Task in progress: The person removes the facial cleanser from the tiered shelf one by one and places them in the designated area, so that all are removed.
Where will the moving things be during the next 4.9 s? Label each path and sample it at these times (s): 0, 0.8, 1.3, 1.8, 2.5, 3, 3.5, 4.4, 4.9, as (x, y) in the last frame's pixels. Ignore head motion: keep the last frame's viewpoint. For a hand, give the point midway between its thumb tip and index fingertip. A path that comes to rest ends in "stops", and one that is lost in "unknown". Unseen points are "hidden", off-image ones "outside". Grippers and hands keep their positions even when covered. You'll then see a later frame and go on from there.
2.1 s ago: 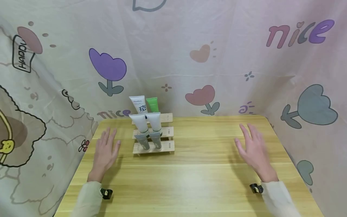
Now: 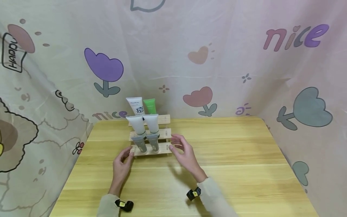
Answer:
small green tube: (151, 107) (151, 107) (151, 107) (151, 107) (151, 107) (151, 108) (156, 108) (173, 114) (179, 120)
right hand: (167, 142) (163, 124) (162, 113) (157, 106) (151, 100) (149, 106) (152, 102) (172, 104) (178, 113)

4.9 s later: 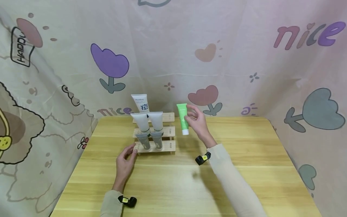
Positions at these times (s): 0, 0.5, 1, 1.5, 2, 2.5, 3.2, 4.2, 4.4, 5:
small green tube: (183, 119) (189, 120) (192, 123) (192, 129) (191, 132) (188, 132) (188, 132) (187, 132) (187, 133) (190, 133)
right hand: (183, 111) (188, 114) (191, 118) (191, 124) (189, 125) (185, 126) (185, 127) (186, 128) (186, 128) (190, 123)

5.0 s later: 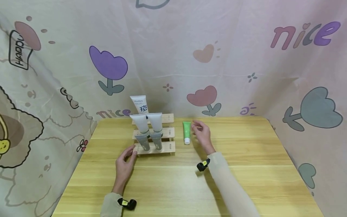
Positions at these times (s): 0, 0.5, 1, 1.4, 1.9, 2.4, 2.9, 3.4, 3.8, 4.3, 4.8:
right hand: (190, 124) (186, 116) (181, 112) (174, 108) (159, 104) (147, 99) (142, 95) (139, 96) (140, 96) (140, 98) (140, 100)

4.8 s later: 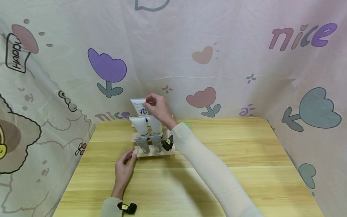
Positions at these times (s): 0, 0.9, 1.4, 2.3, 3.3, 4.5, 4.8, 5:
white tube with blue band: (141, 110) (153, 101) (168, 106) (182, 120) (197, 129) (200, 134) stops
right hand: (139, 102) (154, 91) (169, 93) (186, 104) (200, 114) (203, 121) stops

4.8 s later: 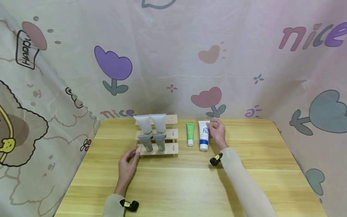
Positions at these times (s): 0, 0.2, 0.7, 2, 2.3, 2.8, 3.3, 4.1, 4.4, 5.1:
right hand: (206, 122) (206, 123) (206, 122) (210, 121) (209, 120) (198, 122) (183, 124) (163, 120) (160, 119) (157, 122)

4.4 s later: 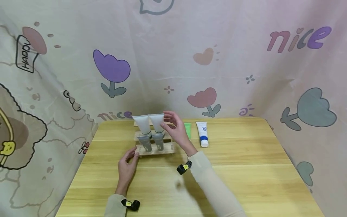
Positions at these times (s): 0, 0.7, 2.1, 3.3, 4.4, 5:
white tube with green cap: (158, 124) (158, 124) (181, 126) (204, 133) (219, 132) (221, 132)
right hand: (159, 118) (156, 122) (181, 123) (207, 125) (222, 126) (222, 126)

